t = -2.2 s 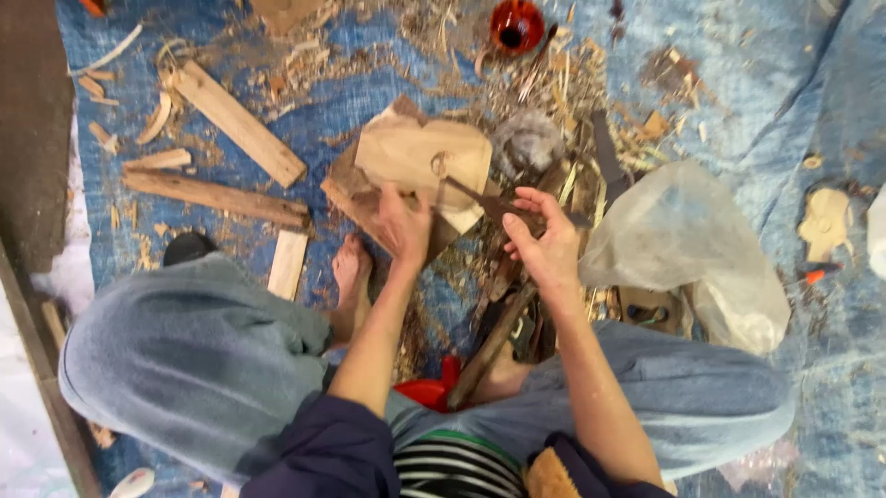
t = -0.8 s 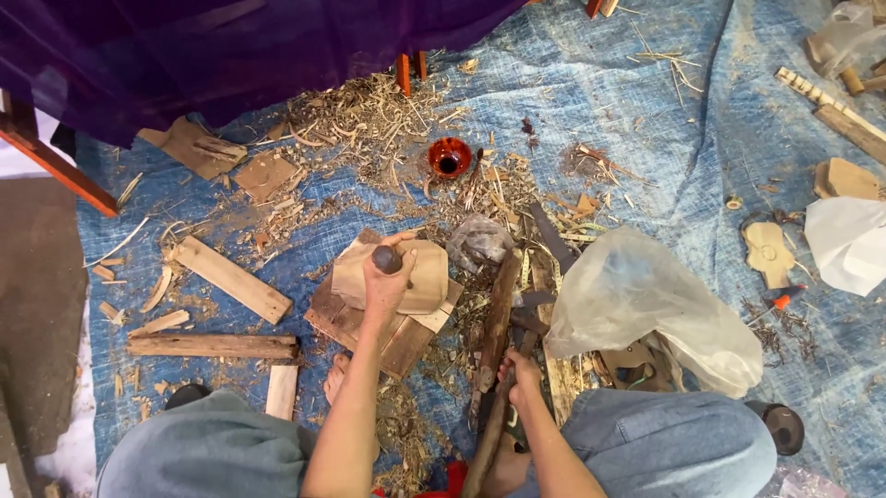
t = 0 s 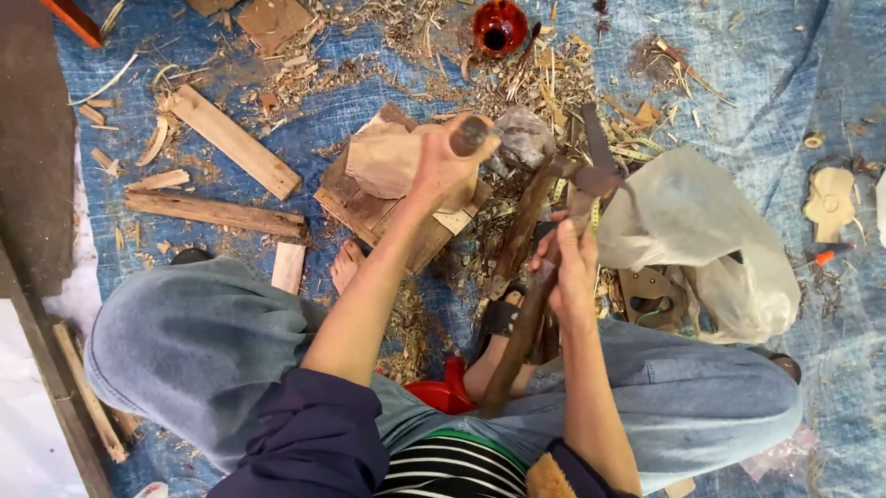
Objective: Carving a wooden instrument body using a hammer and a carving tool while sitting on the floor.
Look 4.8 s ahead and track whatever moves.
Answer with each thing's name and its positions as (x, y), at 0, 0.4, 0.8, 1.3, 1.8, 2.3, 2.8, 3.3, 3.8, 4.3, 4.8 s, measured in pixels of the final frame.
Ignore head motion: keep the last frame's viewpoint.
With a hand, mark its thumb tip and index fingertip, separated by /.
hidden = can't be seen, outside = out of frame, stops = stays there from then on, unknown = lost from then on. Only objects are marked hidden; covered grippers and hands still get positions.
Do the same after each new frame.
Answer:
wooden-handled carving chisel: (467, 140) (475, 147) (469, 147) (454, 140) (448, 148) (434, 141) (427, 146) (445, 151) (494, 164) (494, 178) (496, 183)
claw hammer with wooden handle: (544, 281) (545, 261) (539, 268) (518, 219) (491, 206) (484, 254) (474, 275) (491, 299) (547, 326) (555, 364) (551, 375)
left hand: (495, 141)/(490, 124) (505, 148)/(494, 146) (493, 144)/(481, 150) (483, 139)/(473, 130) (472, 140)/(462, 150) (464, 138)/(453, 139) (459, 142)/(450, 144) (479, 148)/(470, 145) (522, 161)/(512, 155) (527, 175)/(514, 168) (529, 185)/(513, 177)
right hand: (568, 218)/(556, 214) (556, 216)/(545, 208) (540, 201)/(543, 209) (553, 157)/(569, 173) (598, 175)/(593, 115) (466, 181)/(492, 154) (466, 180)/(479, 164) (482, 191)/(489, 190) (559, 212)/(562, 220) (566, 231)/(565, 235) (568, 236)/(566, 242)

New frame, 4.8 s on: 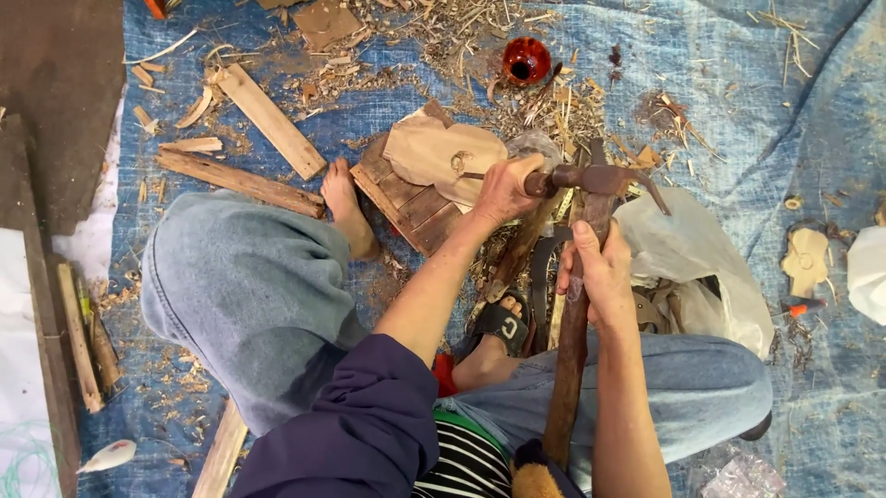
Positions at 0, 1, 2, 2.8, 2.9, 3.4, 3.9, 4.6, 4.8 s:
wooden-handled carving chisel: (521, 181) (518, 175) (511, 164) (517, 151) (522, 152) (513, 148) (512, 155) (523, 173) (528, 183)
claw hammer with wooden handle: (579, 295) (570, 261) (566, 236) (569, 215) (597, 217) (638, 214) (684, 197) (581, 275) (579, 281)
left hand: (549, 187)/(536, 178) (546, 178)/(536, 169) (544, 153)/(529, 161) (550, 145)/(534, 146) (546, 149)/(534, 148) (534, 144)/(523, 145) (538, 148)/(524, 150) (550, 172)/(542, 166) (555, 179)/(549, 176)
right hand: (586, 222)/(582, 230) (578, 198)/(578, 206) (570, 188)/(563, 192) (565, 167)/(565, 170) (596, 172)/(599, 165) (621, 181)/(640, 169) (686, 176)/(683, 165) (584, 218)/(586, 233) (577, 227)/(579, 241)

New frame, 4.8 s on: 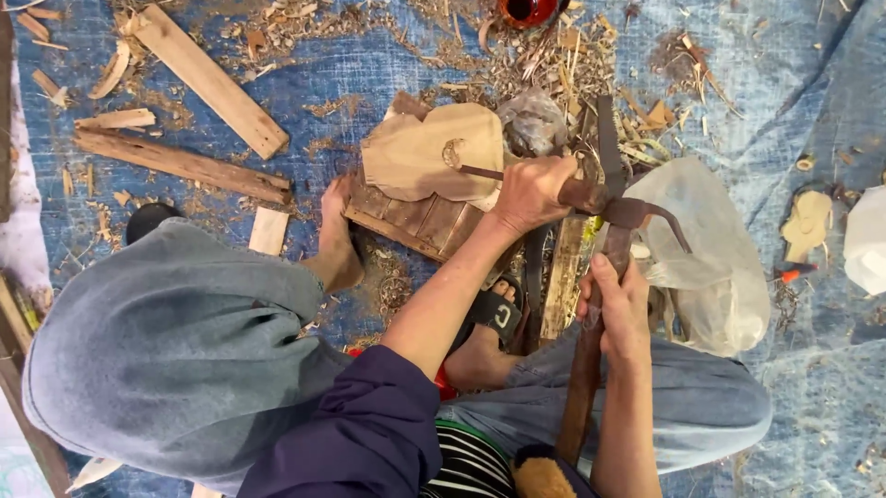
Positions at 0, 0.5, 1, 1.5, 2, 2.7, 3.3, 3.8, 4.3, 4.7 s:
wooden-handled carving chisel: (540, 185) (533, 180) (522, 153) (516, 157) (525, 165) (533, 174) (531, 228) (540, 213) (536, 194) (527, 177)
claw hammer with wooden handle: (597, 318) (593, 330) (688, 275) (637, 277) (616, 305) (543, 311) (553, 319) (550, 324) (580, 332) (798, 359)
left hand: (574, 182)/(567, 180) (572, 178)/(565, 171) (547, 150)/(542, 145) (543, 156)/(532, 157) (552, 161)/(537, 168) (558, 166)/(550, 167) (573, 226)/(566, 231) (579, 203)/(569, 207) (569, 189)/(560, 188) (561, 176)/(538, 176)
right hand: (600, 255)/(599, 267) (600, 267)/(594, 280) (675, 259)/(686, 249) (627, 240)/(633, 234) (570, 227)/(610, 204) (541, 234)/(540, 248) (541, 254)/(554, 262) (550, 251)/(547, 264) (588, 268)/(576, 280) outside

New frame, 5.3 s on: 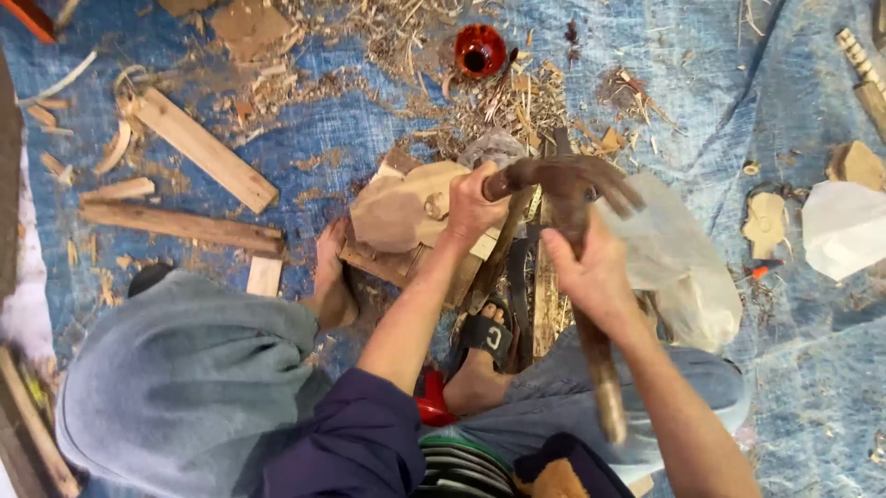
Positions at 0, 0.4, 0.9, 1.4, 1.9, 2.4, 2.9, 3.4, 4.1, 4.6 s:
wooden-handled carving chisel: (491, 187) (493, 184) (492, 185) (512, 235) (486, 256) (456, 181) (502, 239) (473, 253) (531, 252) (512, 260)
claw hammer with wooden handle: (584, 284) (655, 266) (542, 322) (533, 326) (537, 332) (539, 335) (524, 320) stops
left hand: (517, 181)/(499, 192) (512, 175)/(493, 191) (509, 179)/(495, 190) (549, 224)/(539, 230) (533, 265)/(525, 267) (485, 184)/(470, 167) (502, 244)/(510, 230) (353, 181)/(351, 175) (424, 199)/(391, 155) (379, 187)/(353, 171)
right hand: (546, 231)/(557, 228) (626, 254)/(629, 247) (538, 253)/(536, 270) (526, 263)/(527, 277) (527, 267)/(529, 282) (534, 265)/(545, 275) (532, 248)/(520, 233) (491, 290)/(492, 255) (540, 268)/(544, 251) (525, 292)/(534, 271)

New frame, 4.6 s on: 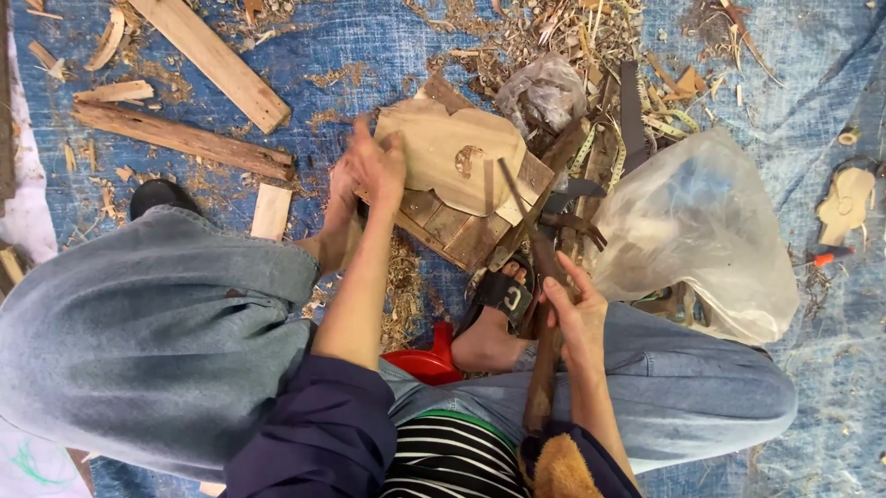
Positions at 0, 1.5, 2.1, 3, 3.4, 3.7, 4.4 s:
wooden-handled carving chisel: (539, 241) (530, 233) (537, 221) (537, 192) (537, 187) (557, 180) (515, 152)
left hand: (399, 134)/(371, 112) (377, 109)/(370, 101) (380, 114)/(372, 103) (384, 115)/(376, 104) (405, 108)/(365, 65) (522, 191)/(597, 114) (542, 169)/(550, 155)
right hand: (548, 279)/(561, 256) (561, 277)/(573, 260) (538, 245)/(570, 215) (556, 195)/(579, 192) (550, 190)/(574, 188) (541, 174)/(571, 171) (547, 243)/(571, 247)

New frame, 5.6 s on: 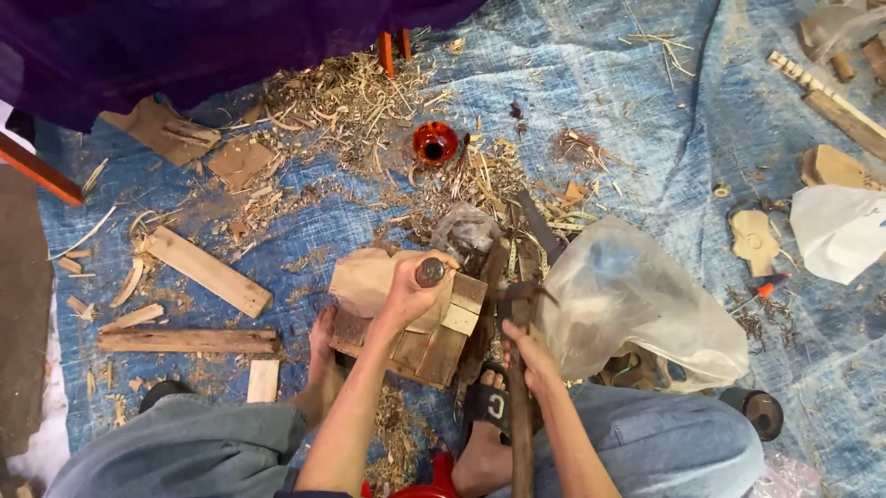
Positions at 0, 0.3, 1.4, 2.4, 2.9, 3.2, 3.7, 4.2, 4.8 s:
wooden-handled carving chisel: (429, 273) (431, 269) (439, 253) (437, 248) (427, 251) (425, 257) (435, 252) (489, 306) (382, 248)
claw hammer with wooden handle: (519, 380) (532, 365) (520, 348) (541, 345) (531, 339) (663, 332) (520, 377) (512, 398) (501, 398)
left hand: (452, 277)/(456, 273) (454, 277)/(456, 269) (468, 258)/(455, 253) (459, 256)/(452, 255) (457, 257)/(448, 256) (454, 258)/(443, 255) (463, 261)/(451, 253) (516, 311)/(513, 301) (419, 247)/(407, 242)
right hand: (507, 319)/(520, 327) (531, 299)/(520, 297) (474, 296)/(488, 282) (520, 320)/(521, 289) (481, 293)/(494, 289) (646, 288)/(639, 323) (486, 299)/(492, 313) (481, 329)/(480, 345) (464, 323)/(466, 337)

